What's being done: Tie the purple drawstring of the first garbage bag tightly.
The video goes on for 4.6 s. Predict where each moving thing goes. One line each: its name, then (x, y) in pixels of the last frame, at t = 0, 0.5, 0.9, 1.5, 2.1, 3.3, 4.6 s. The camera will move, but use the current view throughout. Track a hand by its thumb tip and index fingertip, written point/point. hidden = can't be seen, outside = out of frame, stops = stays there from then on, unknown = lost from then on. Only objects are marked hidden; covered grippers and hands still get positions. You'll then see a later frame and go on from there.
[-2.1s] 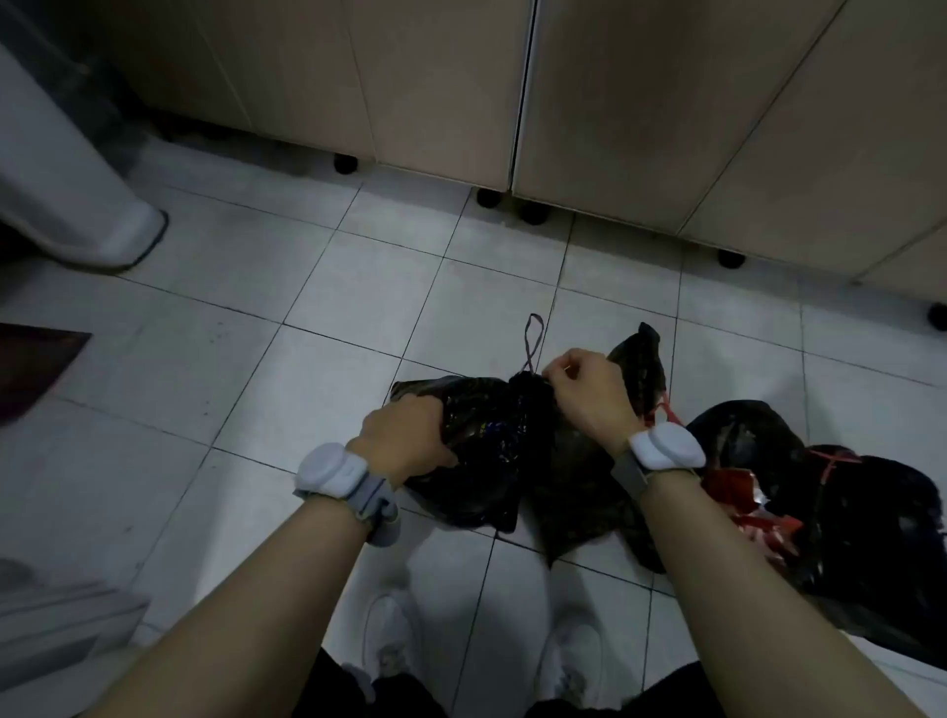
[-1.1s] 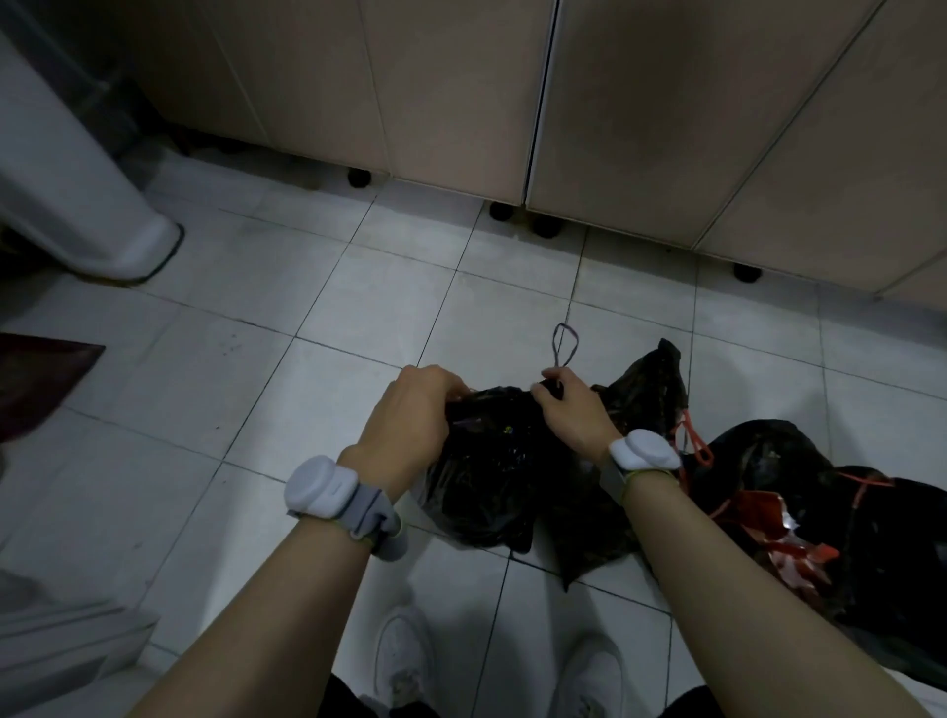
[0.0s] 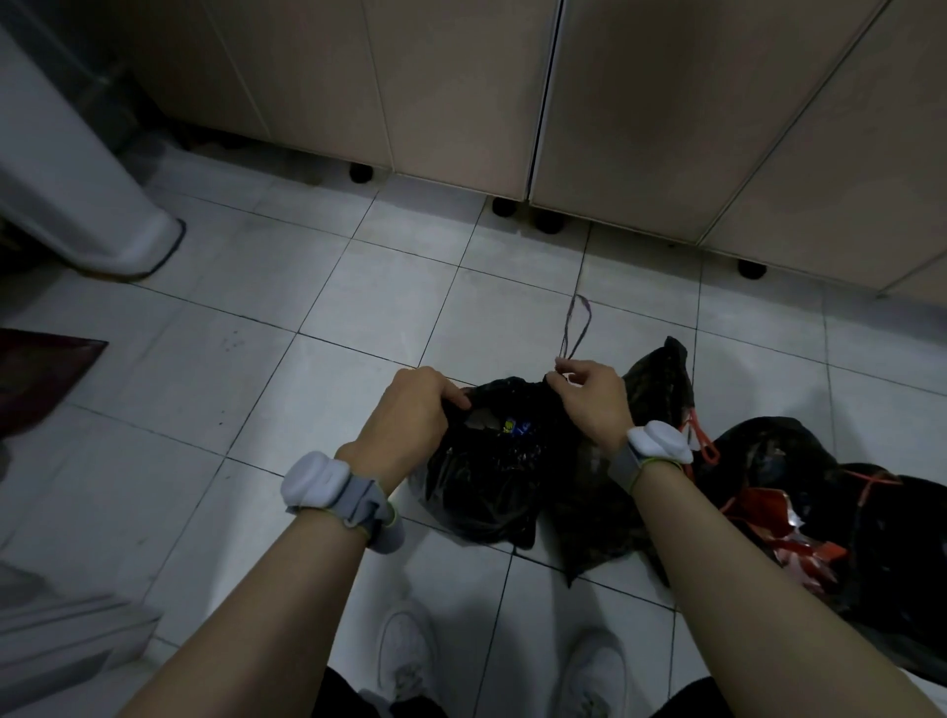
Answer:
black garbage bag with purple drawstring: (488, 462) (492, 466) (492, 463) (493, 452) (511, 431) (506, 475) (509, 481)
left hand: (421, 404)/(464, 402) (477, 425)/(477, 423) (490, 387)/(478, 403) (504, 335)/(517, 355) (526, 349)/(539, 312) (538, 351)/(537, 362) (513, 374)/(523, 341)
right hand: (552, 372)/(557, 361) (550, 394)/(564, 385) (568, 368)/(559, 384) (592, 337)/(569, 368) (582, 329)/(557, 357) (540, 376)/(526, 398) (530, 372)/(533, 413)

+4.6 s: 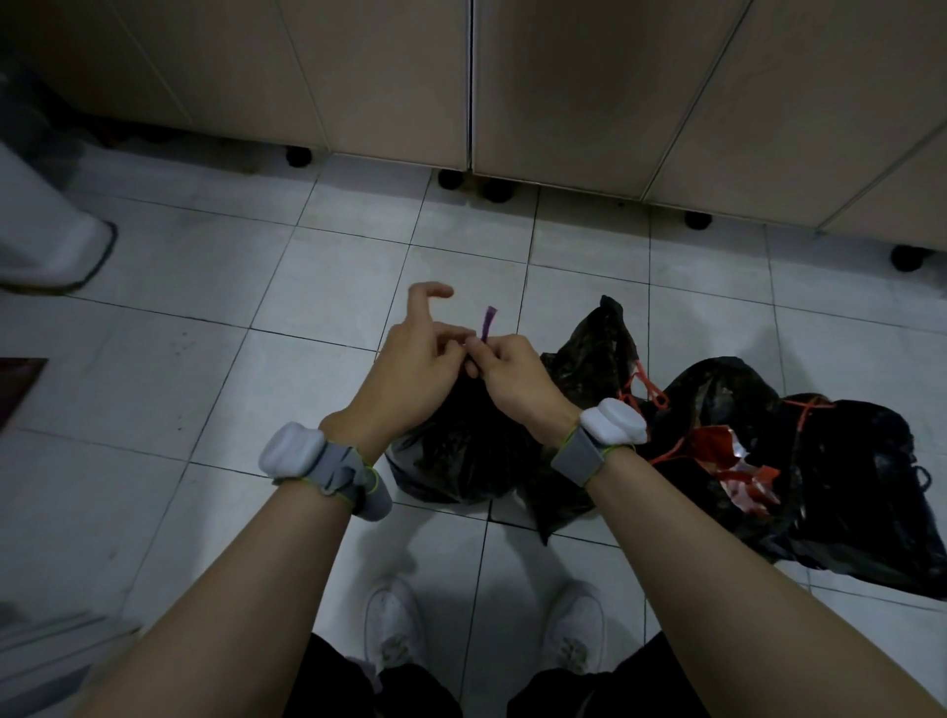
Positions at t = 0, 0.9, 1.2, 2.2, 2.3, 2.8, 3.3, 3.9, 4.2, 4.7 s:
black garbage bag with purple drawstring: (456, 444) (462, 440) (467, 441) (463, 437) (462, 436) (461, 427) (456, 422) (454, 423) (457, 434) (464, 447)
left hand: (449, 338)/(456, 304) (473, 377)/(473, 375) (490, 381)/(499, 380) (475, 365)/(476, 356) (472, 364)/(474, 354) (436, 342)/(433, 351) (376, 385)/(373, 381) (354, 392)/(354, 381) (448, 354)/(449, 360) (465, 384)/(454, 367)
right hand: (469, 335)/(473, 375) (487, 345)/(488, 348) (493, 348)/(492, 348) (492, 353)/(492, 351) (490, 354)/(491, 352) (506, 358)/(510, 368) (534, 379)/(538, 395) (556, 380)/(564, 388) (502, 355)/(506, 360) (469, 349)/(478, 350)

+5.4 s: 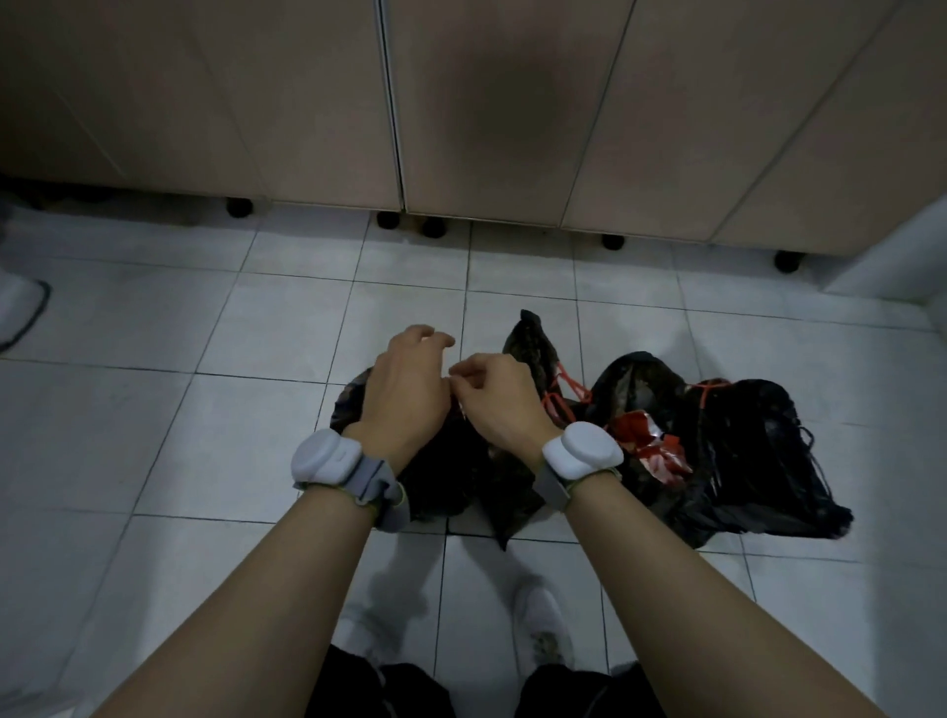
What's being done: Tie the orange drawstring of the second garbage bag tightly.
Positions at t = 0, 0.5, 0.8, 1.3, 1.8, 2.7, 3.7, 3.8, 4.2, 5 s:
black garbage bag with orange drawstring: (511, 462) (511, 462) (529, 427) (518, 424) (516, 430) (524, 429) (531, 446) (531, 443) (527, 452) (526, 458)
left hand: (444, 375)/(447, 335) (535, 400)/(537, 400) (561, 422)/(559, 418) (562, 433)/(562, 417) (555, 432)/(557, 425) (547, 414)/(549, 377) (533, 350)/(515, 376) (538, 337)/(524, 370) (566, 372)/(567, 320) (553, 342)/(555, 325)
right hand: (460, 374)/(453, 369) (612, 395)/(598, 389) (618, 395)/(605, 394) (595, 408)/(580, 404) (581, 405)/(574, 404) (594, 374)/(586, 369) (604, 349)/(595, 344) (602, 344)/(595, 340) (579, 334)/(569, 334) (553, 366)/(540, 362)

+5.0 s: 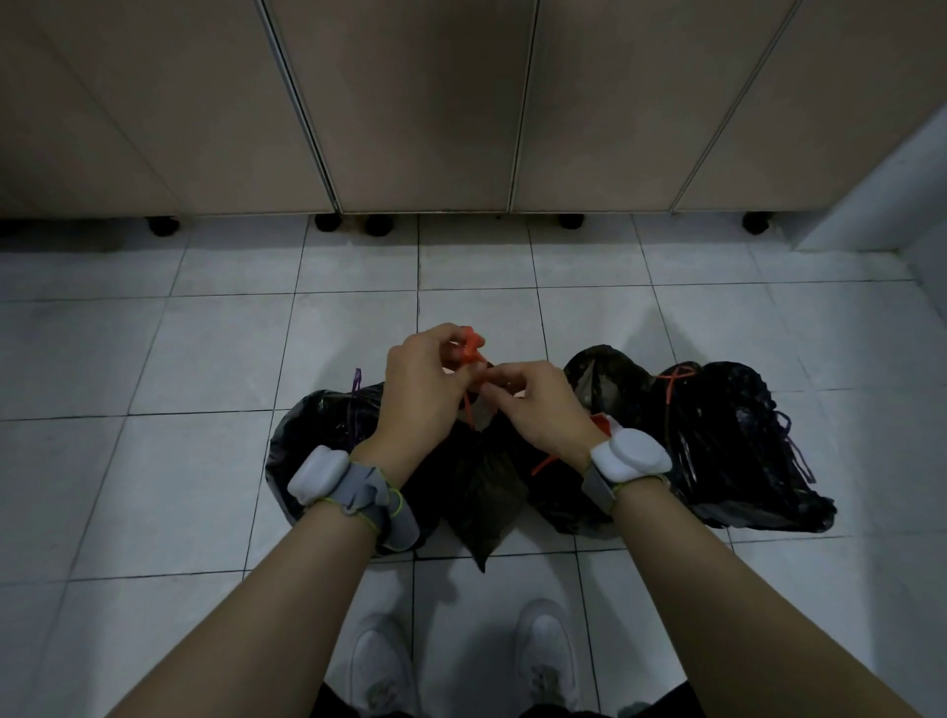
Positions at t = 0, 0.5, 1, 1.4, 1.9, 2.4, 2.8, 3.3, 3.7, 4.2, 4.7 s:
black garbage bag with orange drawstring: (482, 477) (488, 480) (503, 473) (501, 470) (495, 473) (495, 479) (490, 479) (492, 478) (491, 475) stops
left hand: (479, 359)/(479, 339) (497, 351)/(496, 346) (518, 342)/(521, 344) (516, 347)/(507, 343) (486, 387)/(488, 376) (514, 387)/(514, 387) (510, 410)/(495, 389) (508, 393)/(495, 393) (508, 399)/(511, 397) (490, 412)/(492, 393) (493, 373)/(485, 377)
right hand: (486, 383)/(472, 380) (504, 369)/(491, 377) (505, 383)/(493, 398) (500, 378)/(506, 409) (508, 370)/(504, 404) (519, 372)/(513, 381) (515, 373)/(509, 383) (510, 376)/(502, 384) (506, 382)/(500, 391) (515, 379)/(512, 383) (523, 382)/(519, 381)

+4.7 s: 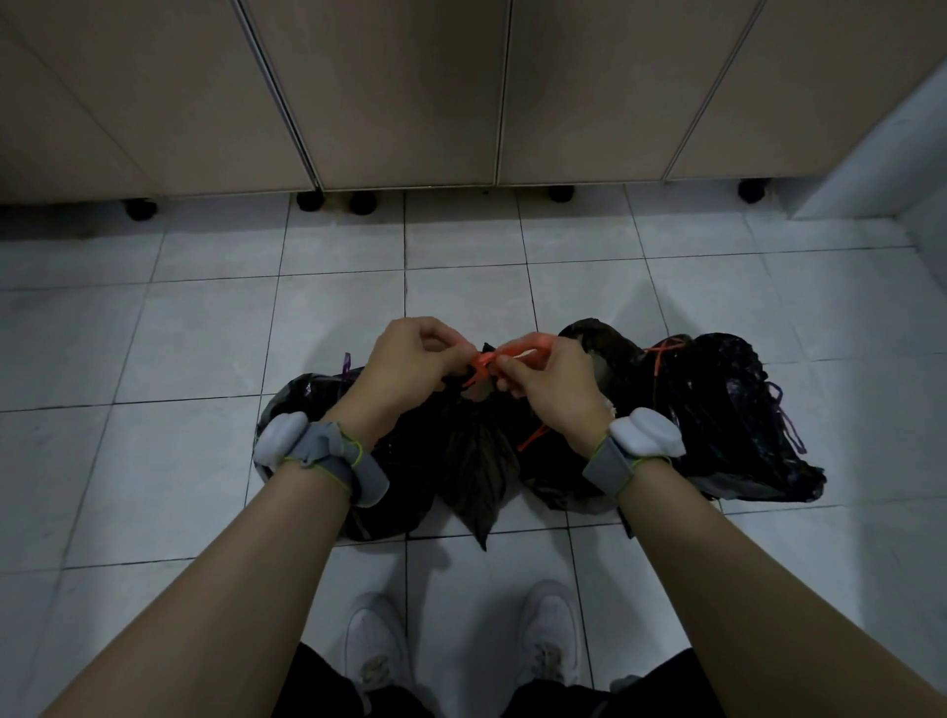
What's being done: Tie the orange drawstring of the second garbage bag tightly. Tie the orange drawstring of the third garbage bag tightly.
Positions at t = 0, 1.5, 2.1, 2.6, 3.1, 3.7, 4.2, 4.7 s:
black garbage bag with orange drawstring: (479, 452) (470, 437) (472, 444) (471, 445) (464, 453) (524, 452) stops
left hand: (472, 350)/(464, 354) (391, 363)/(379, 367) (370, 382)/(357, 379) (406, 360)/(385, 354) (439, 331)/(410, 301) (521, 340)/(505, 320) (598, 390)/(594, 388) (576, 409)/(560, 416)
right hand: (504, 358)/(501, 358) (543, 386)/(543, 399) (554, 396)/(565, 403) (502, 384)/(503, 399) (460, 379)/(467, 385) (536, 372)/(549, 349) (697, 389)/(687, 382) (678, 408)/(683, 390)

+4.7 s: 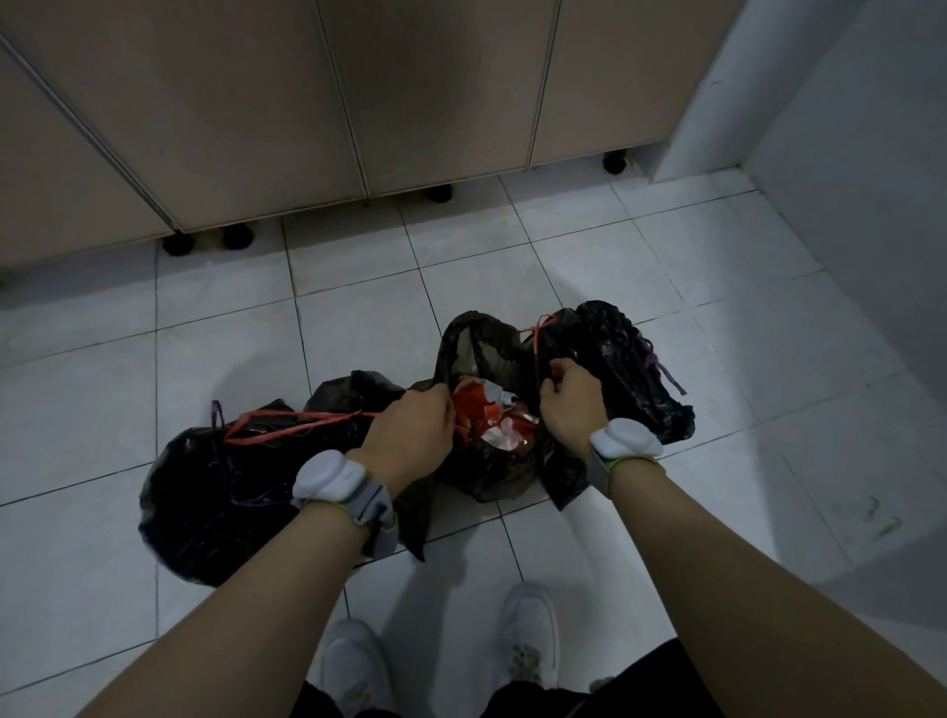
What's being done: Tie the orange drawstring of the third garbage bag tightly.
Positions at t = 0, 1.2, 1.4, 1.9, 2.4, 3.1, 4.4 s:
black orange-drawstring garbage bag with red wrappers: (490, 410) (487, 413) (488, 411) (482, 426) stops
left hand: (452, 403)/(441, 413) (449, 416)/(436, 404) (419, 409)/(414, 413) (443, 347)/(443, 358) (474, 355)/(475, 320) (477, 354)/(464, 316) (464, 338)/(469, 328)
right hand: (550, 380)/(555, 362) (509, 355)/(519, 340) (511, 353)/(520, 331) (524, 323)/(523, 328) (506, 326)/(502, 324) (486, 321)/(488, 324) (486, 361)/(476, 368)

